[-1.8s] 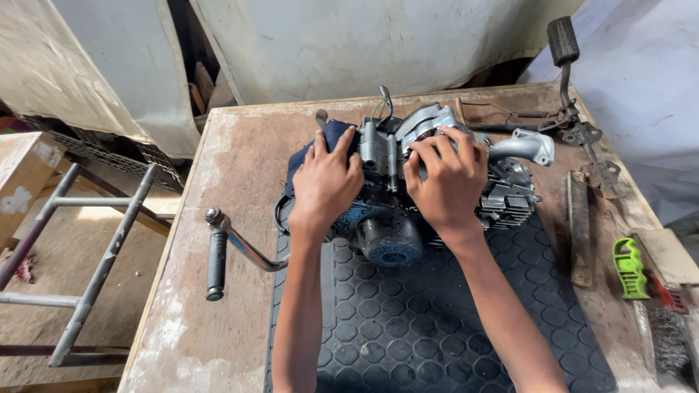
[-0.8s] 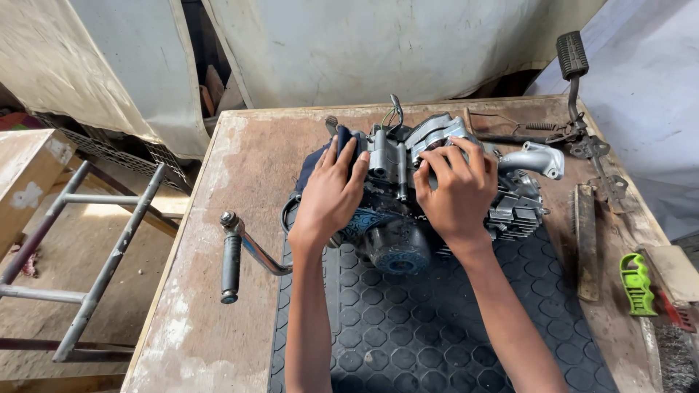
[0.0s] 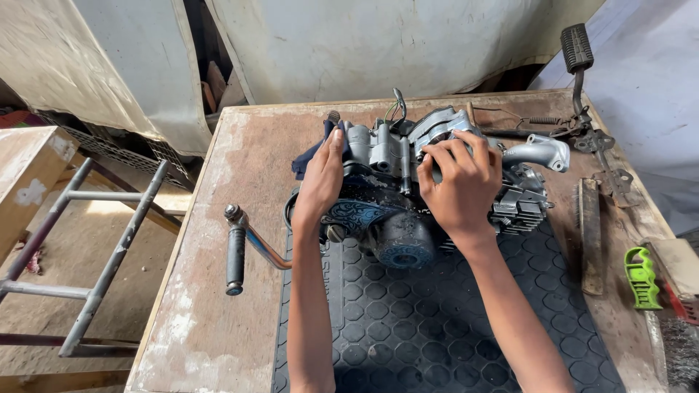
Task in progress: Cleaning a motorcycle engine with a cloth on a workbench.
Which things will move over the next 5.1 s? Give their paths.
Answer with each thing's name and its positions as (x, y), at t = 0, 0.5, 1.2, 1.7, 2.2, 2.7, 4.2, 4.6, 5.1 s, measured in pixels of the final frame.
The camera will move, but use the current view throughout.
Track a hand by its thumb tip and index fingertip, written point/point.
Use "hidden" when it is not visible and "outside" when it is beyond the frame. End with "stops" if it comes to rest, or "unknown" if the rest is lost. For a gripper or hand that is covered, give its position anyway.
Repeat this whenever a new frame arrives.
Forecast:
dark blue cloth: (319, 151) (324, 149) (332, 159) (329, 157) (344, 152) (351, 150) (354, 138) (349, 141) (338, 147)
left hand: (340, 133)/(344, 127) (343, 133)/(346, 126) (340, 144)/(352, 153) (362, 158)/(356, 137) (364, 147)/(349, 135) (361, 159)/(358, 138) (366, 142)/(360, 134) (352, 138)/(363, 127) (358, 149)/(352, 130)

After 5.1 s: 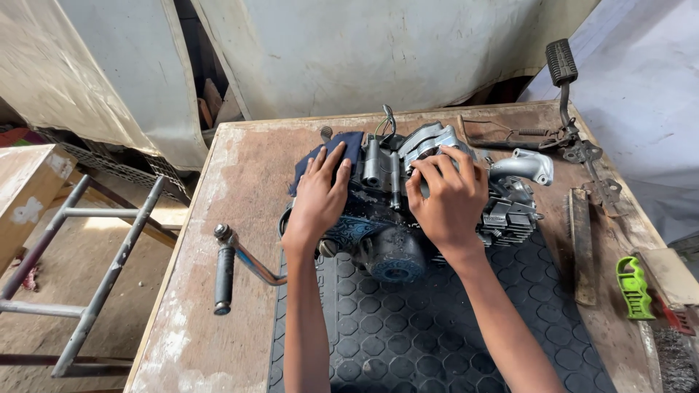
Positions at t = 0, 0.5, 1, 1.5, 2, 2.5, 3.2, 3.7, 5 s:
dark blue cloth: (329, 162) (330, 164) (326, 170) (326, 172) (326, 173) (323, 172) (332, 173) (335, 174) (327, 171)
left hand: (348, 163)/(342, 145) (353, 164)/(339, 147) (365, 174)/(346, 152) (368, 176)/(347, 160) (364, 171)/(352, 157) (355, 157)/(353, 151) (342, 170)/(347, 167) (341, 170)/(345, 169) (357, 177)/(347, 157)
right hand: (420, 169)/(412, 164) (420, 167)/(412, 163) (420, 166)/(413, 163) (420, 166)/(414, 163) (419, 167)/(412, 163) (421, 168)/(414, 162) (419, 166)/(412, 164) (420, 167)/(413, 164) (385, 187)/(392, 176)

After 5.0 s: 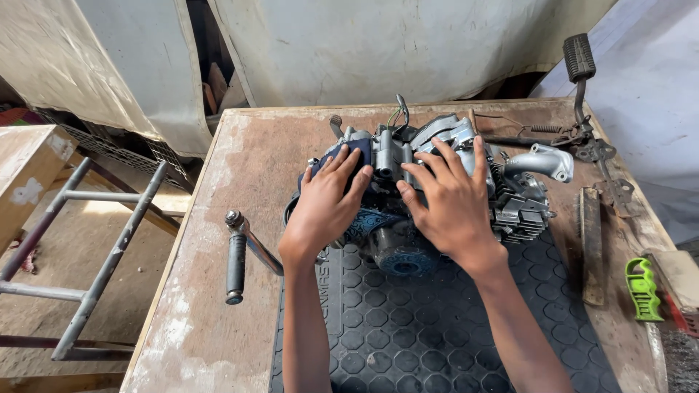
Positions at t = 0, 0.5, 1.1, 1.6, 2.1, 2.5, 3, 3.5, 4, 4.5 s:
dark blue cloth: (339, 163) (342, 164) (329, 158) (338, 162) (343, 162) (343, 168) (346, 166) (351, 171) (352, 173) (344, 176)
left hand: (371, 170)/(359, 149) (370, 179)/(359, 155) (362, 152)/(355, 134) (370, 173)/(365, 152) (371, 166)/(346, 151) (371, 177)/(352, 159) (325, 142)/(339, 129) (347, 146)/(359, 154) (340, 147)/(355, 154) (325, 143)/(342, 184)
right hand: (398, 181)/(405, 170) (425, 221)/(405, 190) (425, 216)/(394, 195) (452, 163)/(445, 144) (451, 159)/(444, 147) (452, 155)/(447, 137) (451, 159)/(444, 142) (451, 159)/(441, 152) stops

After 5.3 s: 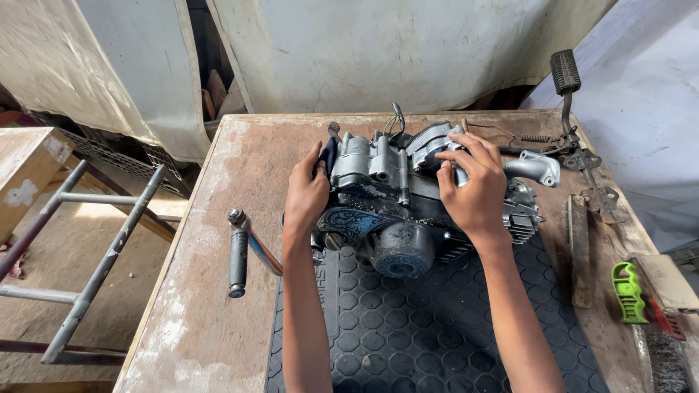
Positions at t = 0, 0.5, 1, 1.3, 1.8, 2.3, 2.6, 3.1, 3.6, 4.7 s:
dark blue cloth: (327, 159) (335, 162) (337, 168) (337, 178) (325, 171) (326, 168) (325, 168) (322, 169) (336, 169) (326, 171)
left hand: (323, 169)/(324, 142) (354, 158)/(340, 135) (380, 166)/(364, 145) (386, 176)/(363, 155) (366, 159)/(361, 137) (367, 164)/(363, 139) (370, 160)/(364, 137) (354, 159)/(343, 141) (385, 169)/(362, 145) (368, 173)/(356, 151)

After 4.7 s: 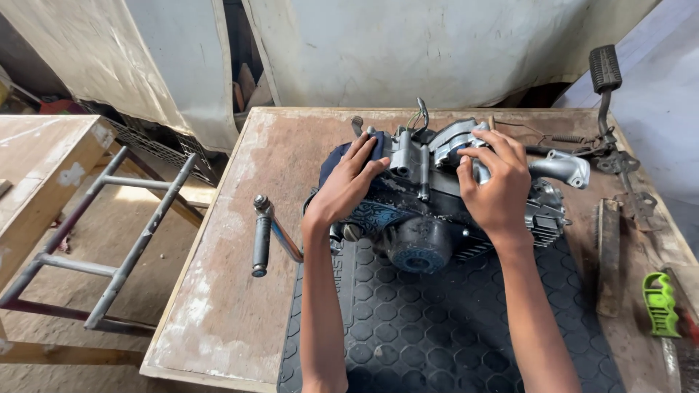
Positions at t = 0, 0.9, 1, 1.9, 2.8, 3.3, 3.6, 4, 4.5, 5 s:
dark blue cloth: (347, 159) (356, 160) (358, 160) (357, 161) (350, 158) (352, 157) (353, 150) (353, 159) (369, 133) (395, 152)
left hand: (387, 162)/(377, 141) (408, 178)/(380, 137) (422, 168)/(384, 131) (424, 169)/(385, 134) (424, 177)/(388, 128) (421, 167)/(390, 132) (417, 161)/(391, 131) (418, 182)/(385, 138) (387, 144)/(388, 117) (441, 176)/(436, 126)

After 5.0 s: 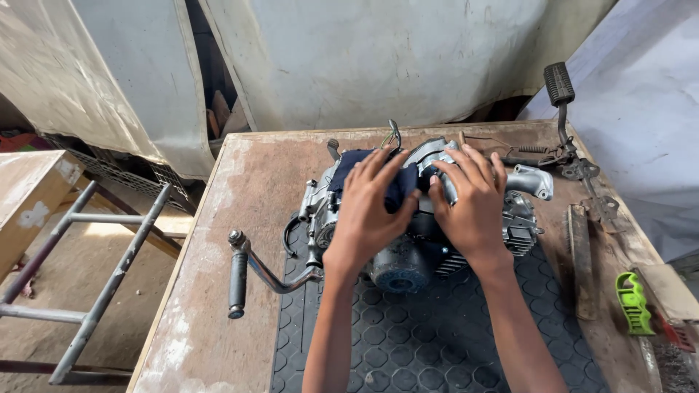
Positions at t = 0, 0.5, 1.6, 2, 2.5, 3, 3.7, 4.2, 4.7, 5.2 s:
dark blue cloth: (371, 176) (378, 161) (389, 157) (391, 158) (396, 173) (388, 154) (392, 173) (396, 179) (395, 180) (398, 189)
left hand: (417, 197)/(409, 149) (345, 169)/(347, 149) (342, 175)/(339, 153) (340, 176)/(340, 151) (341, 174)/(340, 149) (342, 175)/(341, 151) (343, 174)/(348, 154) (346, 173)/(351, 155) stops
right hand: (432, 177)/(432, 164) (361, 182)/(373, 160) (364, 178)/(387, 164) (367, 171)/(389, 171) (365, 193)/(394, 180) (354, 176)/(389, 164) (353, 209)/(387, 180) (355, 222)/(388, 190) (363, 227)/(388, 191) (365, 237)/(388, 205)

